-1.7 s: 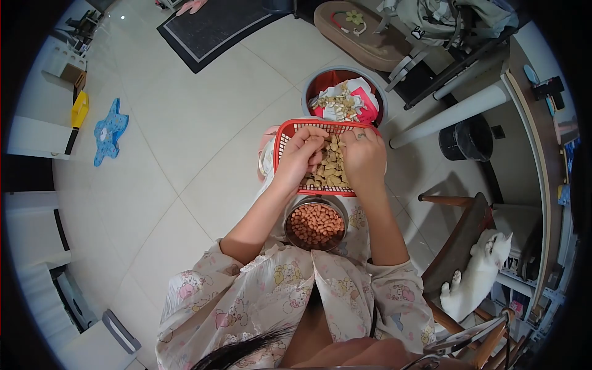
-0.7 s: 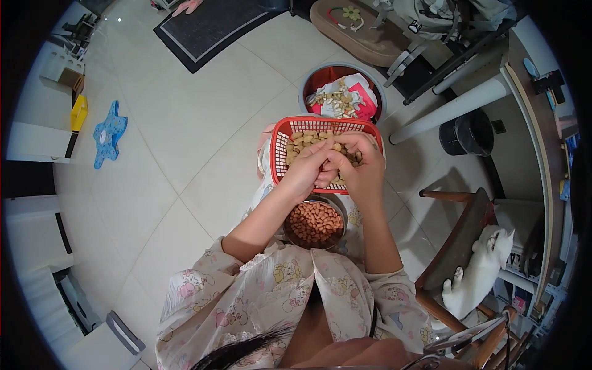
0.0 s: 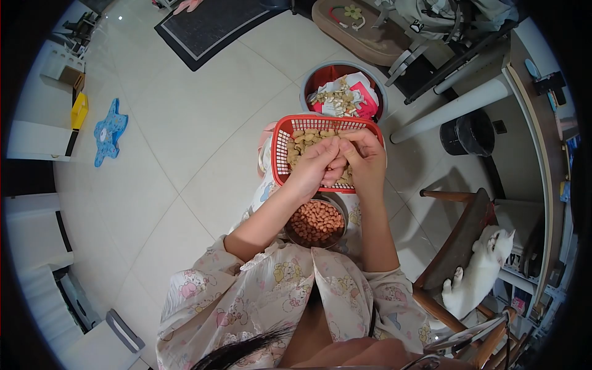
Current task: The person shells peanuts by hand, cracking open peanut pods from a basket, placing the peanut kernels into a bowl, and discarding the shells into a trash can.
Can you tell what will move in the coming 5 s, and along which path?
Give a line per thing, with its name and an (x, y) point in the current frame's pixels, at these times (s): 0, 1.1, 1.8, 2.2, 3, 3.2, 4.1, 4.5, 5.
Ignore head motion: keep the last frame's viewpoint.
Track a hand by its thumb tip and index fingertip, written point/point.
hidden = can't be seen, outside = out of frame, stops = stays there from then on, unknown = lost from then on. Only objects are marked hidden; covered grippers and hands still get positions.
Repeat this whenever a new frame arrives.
left hand: (334, 138)/(342, 151) (322, 128)/(333, 149) (321, 127)/(330, 150) (325, 129)/(335, 155) (316, 199)/(322, 213) (316, 223)/(324, 225) (314, 217)/(332, 224) (330, 63)/(353, 79) (361, 82)/(361, 86)
right hand: (340, 141)/(342, 139) (339, 149)/(336, 133) (340, 150)/(335, 136) (340, 149)/(338, 138) (367, 100)/(372, 86) (368, 123)/(370, 110) (359, 155)/(363, 150) (367, 139)/(370, 132) (377, 107)/(374, 105)

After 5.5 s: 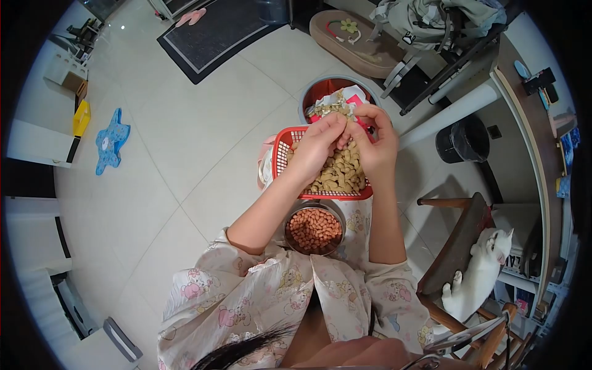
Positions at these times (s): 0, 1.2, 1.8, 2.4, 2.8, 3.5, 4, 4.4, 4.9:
tan peanut pod: (350, 118) (352, 135) (347, 137) (344, 143) (349, 213) (413, 320) hidden hidden hidden
left hand: (342, 116)/(349, 130) (345, 133)/(346, 153) (341, 134)/(342, 154) (334, 133)/(334, 154) (330, 136)/(327, 156) (328, 132)/(322, 156) (314, 125)/(308, 148) (321, 127)/(324, 141) (344, 91)/(333, 101)
right hand: (357, 119)/(357, 117) (358, 132)/(353, 144) (352, 136)/(350, 142) (350, 138)/(346, 139) (361, 190)/(355, 182) (431, 311)/(448, 294) (354, 96)/(353, 86) (333, 131)/(336, 123) (398, 210)/(421, 186)

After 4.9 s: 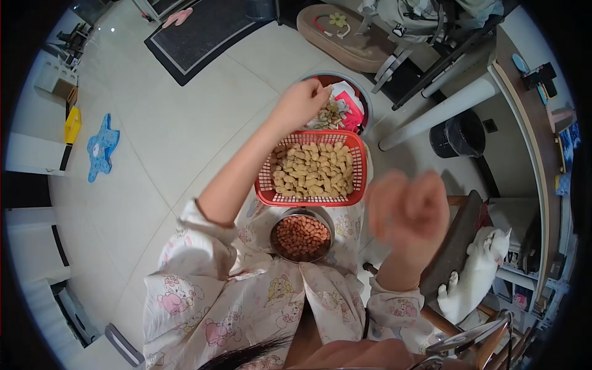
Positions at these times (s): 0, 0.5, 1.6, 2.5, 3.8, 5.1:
left hand: (327, 91)/(315, 102) (341, 153)/(342, 149) (315, 152)/(324, 165) (312, 150)/(323, 154) (311, 150)/(325, 165) (322, 160)/(324, 157)
right hand: (380, 236)/(409, 208) (400, 331)/(414, 304) (326, 157)/(327, 154) (320, 150)/(320, 144) (326, 167)/(322, 150) (324, 166)/(321, 153)

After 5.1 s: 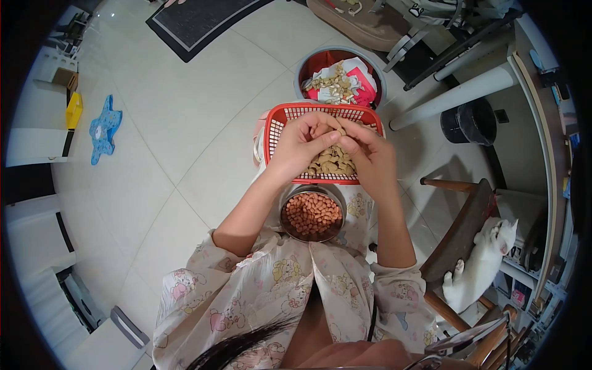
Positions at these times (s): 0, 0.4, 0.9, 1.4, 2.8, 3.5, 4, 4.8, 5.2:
tan peanut pod: (340, 131) (340, 124) (342, 127) (333, 119) (318, 117) (314, 114) (323, 111) (343, 93) hidden
left hand: (339, 133)/(340, 131) (334, 124)/(341, 137) (339, 124)/(344, 135) (325, 118)/(337, 133) (309, 113)/(313, 137) (305, 112)/(309, 136) (315, 109)/(323, 129) (336, 87)/(336, 105) (323, 73)/(312, 89)
right hand: (340, 140)/(337, 126) (351, 120)/(353, 115) (344, 124)/(344, 125) (336, 124)/(335, 118) (399, 356)/(398, 350) (369, 90)/(370, 78) (333, 125)/(336, 118) (387, 112)/(390, 108) (362, 130)/(362, 125)

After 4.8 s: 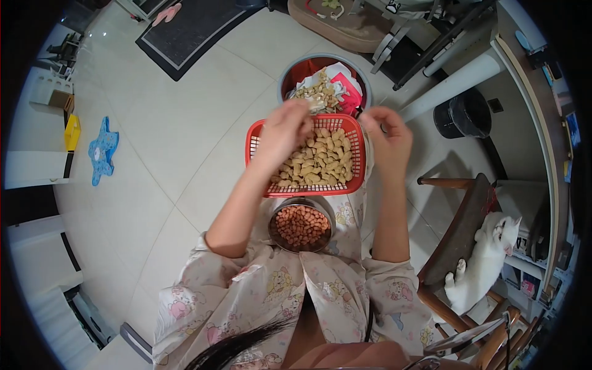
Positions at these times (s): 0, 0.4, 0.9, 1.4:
left hand: (306, 100)/(308, 118) (292, 87)/(284, 104) (297, 163)/(295, 154) (298, 168)/(297, 161)
right hand: (363, 119)/(367, 114) (339, 140)/(339, 135) (325, 145)/(326, 144) (317, 180)/(320, 173)

